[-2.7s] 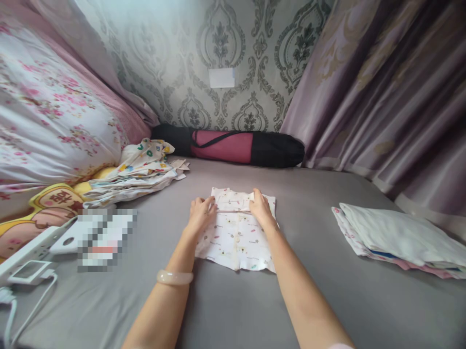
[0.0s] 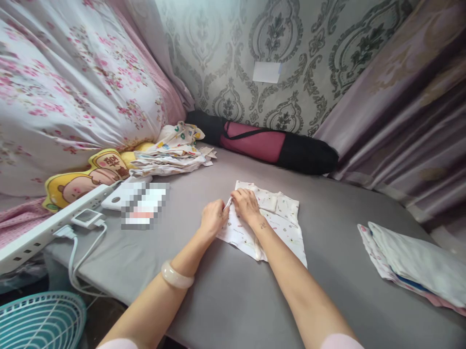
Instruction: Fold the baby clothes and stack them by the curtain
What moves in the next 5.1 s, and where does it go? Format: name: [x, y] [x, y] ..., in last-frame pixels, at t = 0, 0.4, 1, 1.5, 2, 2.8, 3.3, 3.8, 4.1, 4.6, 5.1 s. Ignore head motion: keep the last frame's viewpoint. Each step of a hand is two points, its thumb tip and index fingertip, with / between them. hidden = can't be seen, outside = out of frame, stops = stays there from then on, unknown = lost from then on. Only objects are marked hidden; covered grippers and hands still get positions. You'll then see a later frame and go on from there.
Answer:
left hand: [227, 208]/[225, 211] [223, 218]/[219, 222] [219, 205]/[210, 217] [245, 191]/[248, 189] [250, 198]/[244, 188] unknown
right hand: [235, 198]/[231, 198] [234, 198]/[229, 197] [241, 194]/[235, 189] [273, 199]/[272, 198] [276, 201]/[271, 197] [332, 306]/[330, 282] [334, 315]/[329, 290] [331, 305]/[320, 292] [315, 277]/[308, 266] [302, 275]/[300, 258] [310, 277]/[297, 265]

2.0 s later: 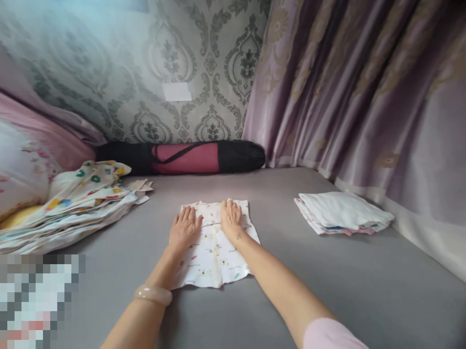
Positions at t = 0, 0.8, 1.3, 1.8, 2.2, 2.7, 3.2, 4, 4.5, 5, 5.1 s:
white baby top with small print: [215, 242] [214, 250] [214, 250] [214, 250] [214, 252] [214, 251] [214, 245] [216, 244] [215, 247] [217, 269] [217, 260]
right hand: [226, 209]/[222, 207] [291, 287]/[285, 263] [294, 295]/[286, 272] [289, 287]/[280, 279] [272, 268]/[266, 260] [262, 274]/[257, 257] [268, 271]/[256, 265] [267, 261]/[253, 261] [272, 263]/[244, 262] [282, 285]/[254, 290] [276, 267]/[253, 271]

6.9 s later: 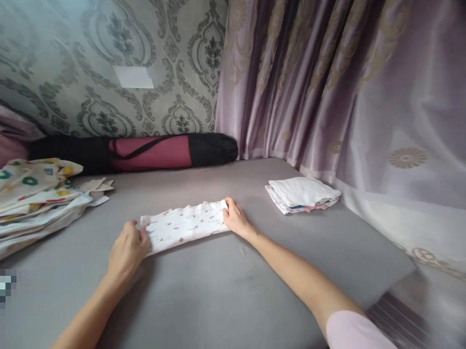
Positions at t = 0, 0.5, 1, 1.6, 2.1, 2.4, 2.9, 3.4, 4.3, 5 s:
left hand: [145, 226]/[139, 224] [147, 226]/[142, 220] [188, 222]/[188, 212] [189, 226]/[187, 212] [179, 234]/[181, 215] [175, 233]/[175, 215] [174, 231]/[172, 216] [162, 235]/[158, 221] [183, 226]/[182, 214] [166, 222]/[158, 212]
right hand: [226, 209]/[224, 200] [225, 206]/[223, 202] [190, 226]/[187, 213] [190, 228]/[188, 213] [195, 233]/[187, 217] [199, 222]/[193, 211] [199, 217]/[195, 208] [207, 217]/[210, 203] [189, 225]/[186, 211] [208, 213]/[210, 200]

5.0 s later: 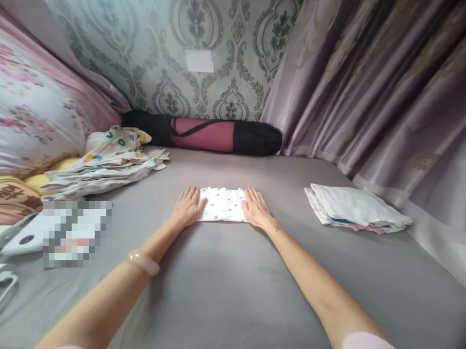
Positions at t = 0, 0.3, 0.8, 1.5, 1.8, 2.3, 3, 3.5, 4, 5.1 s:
white baby top with small print: [222, 205] [222, 206] [223, 207] [232, 182] [226, 216] [226, 215] [227, 214] [228, 216] [227, 215] [332, 209]
left hand: [205, 199]/[199, 188] [203, 200]/[198, 192] [198, 196]/[199, 192] [192, 186]/[196, 184] [190, 214]/[197, 208] [222, 210]/[224, 200] [226, 215]/[223, 201] [214, 211]/[211, 199] [197, 207]/[189, 209] [316, 189]/[306, 182]
right hand: [242, 201]/[245, 189] [244, 202]/[247, 193] [251, 197]/[247, 192] [274, 193]/[264, 191] [271, 221]/[255, 221] [227, 213]/[225, 199] [235, 213]/[234, 200] [246, 212]/[247, 200] [265, 210]/[266, 211] [374, 215]/[371, 201]

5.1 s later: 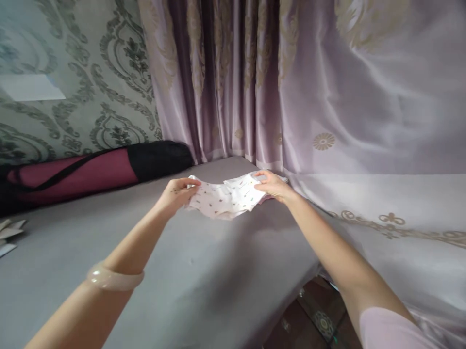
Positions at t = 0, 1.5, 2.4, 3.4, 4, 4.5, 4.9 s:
white baby top with small print: [224, 198] [251, 186] [250, 183] [246, 185] stops
left hand: [203, 188]/[200, 183] [247, 190]/[239, 184] [245, 189]/[236, 184] [116, 260]/[122, 245] [116, 254]/[123, 240] [61, 257]/[73, 250] outside
right hand: [255, 188]/[253, 177] [260, 169]/[260, 171] [248, 176]/[248, 175] [232, 186]/[231, 181] [170, 220]/[168, 210] [141, 236]/[141, 226] [140, 237]/[140, 226]

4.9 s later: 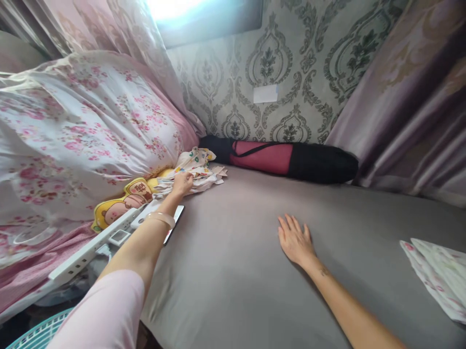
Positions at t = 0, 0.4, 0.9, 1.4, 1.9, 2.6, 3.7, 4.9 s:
baby shirt with colorful letters: [195, 159] [196, 159] [193, 163] [237, 189] [270, 214] [337, 225] [296, 262] [287, 259]
left hand: [194, 178]/[196, 177] [196, 170]/[194, 175] [206, 162]/[206, 158] [269, 203]/[270, 194] [273, 237]/[270, 206] [285, 238]/[291, 235] [262, 230]/[255, 233] [260, 223]/[257, 222]
right hand: [281, 229]/[279, 218] [281, 230]/[280, 218] [282, 230]/[280, 218] [277, 230]/[289, 210] [311, 217]/[304, 215] [419, 215]/[400, 208] [324, 235]/[326, 244] [320, 231]/[317, 231]

